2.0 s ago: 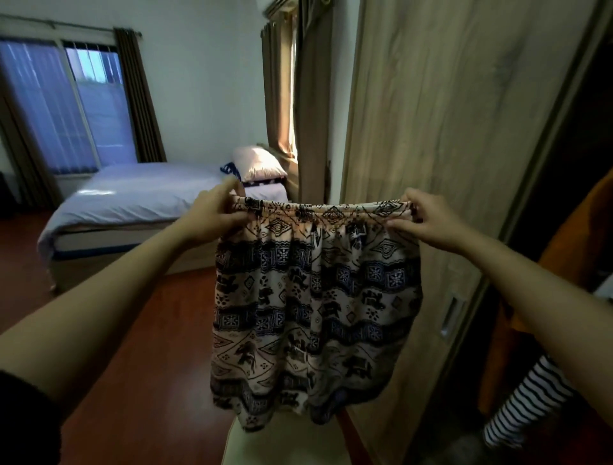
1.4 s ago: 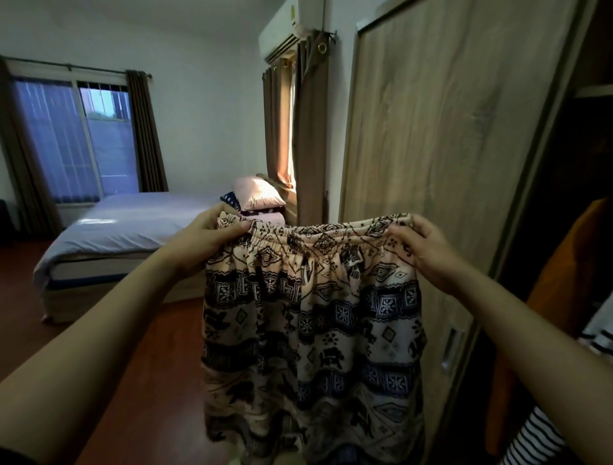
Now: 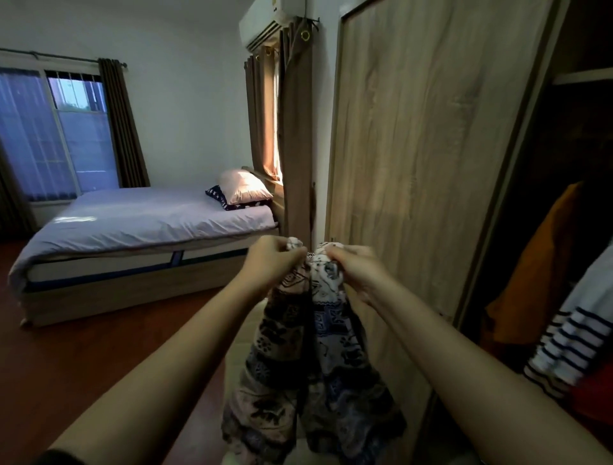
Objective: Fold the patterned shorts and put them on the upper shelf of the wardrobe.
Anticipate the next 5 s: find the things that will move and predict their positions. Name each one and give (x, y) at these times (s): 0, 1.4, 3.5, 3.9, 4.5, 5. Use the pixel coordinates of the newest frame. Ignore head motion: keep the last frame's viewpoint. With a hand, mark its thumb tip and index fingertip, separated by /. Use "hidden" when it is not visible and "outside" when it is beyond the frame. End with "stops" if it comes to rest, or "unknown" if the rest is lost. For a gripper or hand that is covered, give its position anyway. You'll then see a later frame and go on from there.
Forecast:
patterned elephant-print shorts: (316, 355) (281, 343) (238, 427) outside outside outside
left hand: (307, 248)/(308, 253) (269, 243)/(281, 225) unknown
right hand: (323, 245)/(318, 252) (324, 293)/(321, 270) (331, 441)/(340, 454) outside outside outside

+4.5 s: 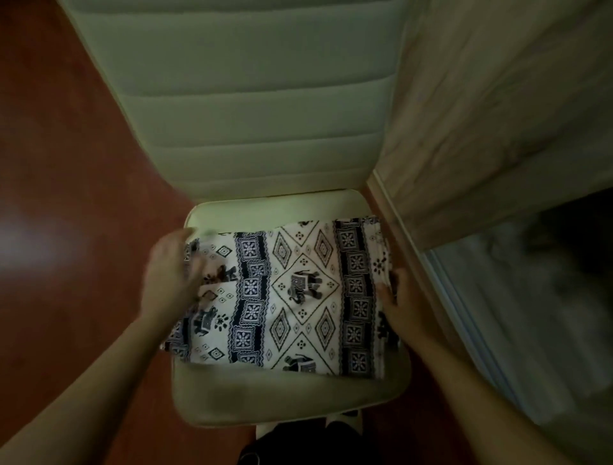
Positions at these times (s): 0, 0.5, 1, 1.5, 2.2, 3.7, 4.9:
patterned elephant-print shorts: (273, 297) (274, 292) (285, 280) (330, 303) (286, 294) (298, 302) (295, 293)
left hand: (196, 257)/(189, 234) (358, 264)/(357, 234) (362, 235)/(357, 216) (369, 206)/(353, 207) (288, 222)/(284, 210) (306, 327)/(282, 299) (243, 299)/(244, 266)
right hand: (378, 280)/(386, 271) (370, 337)/(397, 309) (378, 356)/(396, 361) (405, 368)/(400, 368) (311, 319)/(315, 299) (282, 255)/(297, 223) (313, 280)/(306, 272)

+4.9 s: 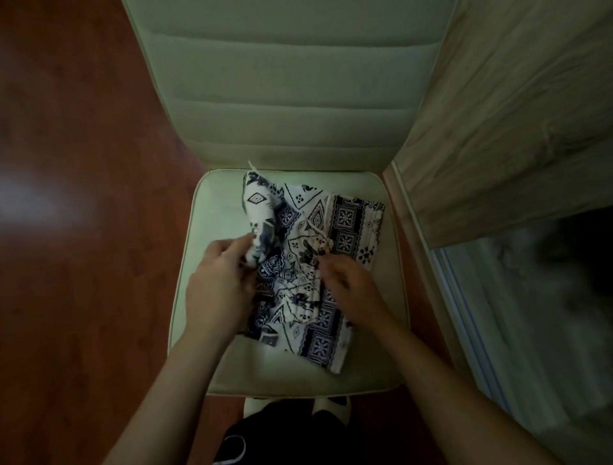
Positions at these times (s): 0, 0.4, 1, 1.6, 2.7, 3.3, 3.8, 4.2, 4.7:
patterned elephant-print shorts: (302, 268) (304, 273) (308, 277) (296, 273) (296, 268) (291, 268) (289, 270) (288, 268) (298, 272)
left hand: (247, 267)/(252, 235) (325, 344)/(323, 297) (337, 356)/(323, 316) (244, 283)/(233, 238) (220, 233)/(210, 236) (232, 250)/(224, 269) (201, 237)/(209, 251) (198, 224)/(205, 246) (250, 258)/(212, 256)
right hand: (322, 256)/(314, 250) (316, 231)/(332, 203) (336, 228)/(328, 203) (361, 264)/(386, 251) (368, 253)/(369, 245) (352, 245)/(367, 248) (353, 251)/(369, 234) (337, 255)/(354, 227) (343, 260)/(369, 267)

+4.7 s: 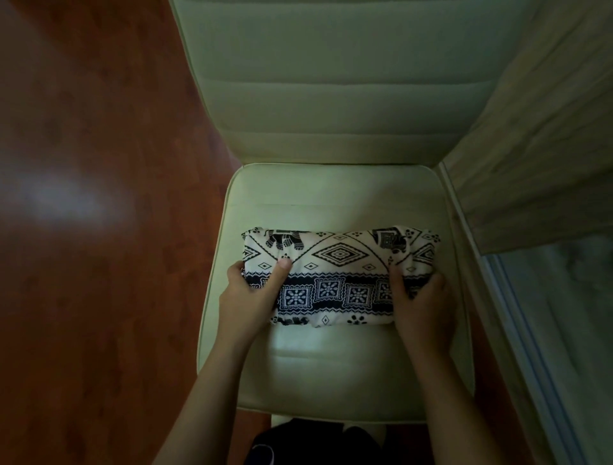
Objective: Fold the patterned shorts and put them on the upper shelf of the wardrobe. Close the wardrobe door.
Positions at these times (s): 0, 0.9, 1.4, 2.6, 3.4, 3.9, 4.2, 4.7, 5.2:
patterned elephant-print shorts: (339, 277) (577, 13) hidden hidden hidden hidden hidden hidden hidden

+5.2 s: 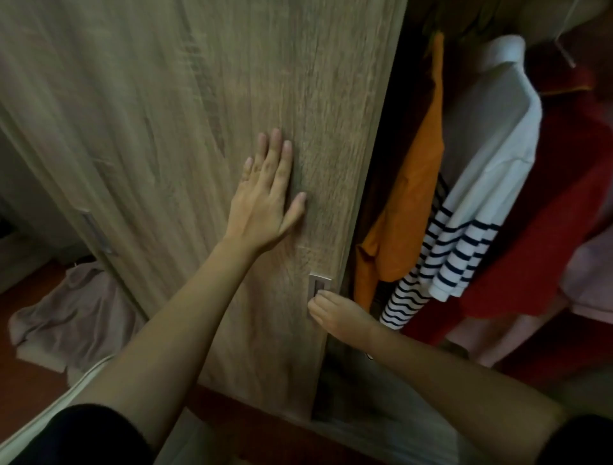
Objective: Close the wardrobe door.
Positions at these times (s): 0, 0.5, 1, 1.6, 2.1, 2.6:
wooden sliding wardrobe door: (225, 182) (406, 227) outside outside outside outside
left hand: (299, 187)/(275, 137) (378, 207)/(351, 152) (592, 253)/outside outside outside outside
right hand: (334, 323)/(314, 308) (383, 336)/(373, 326) (520, 390)/(512, 378) outside outside outside

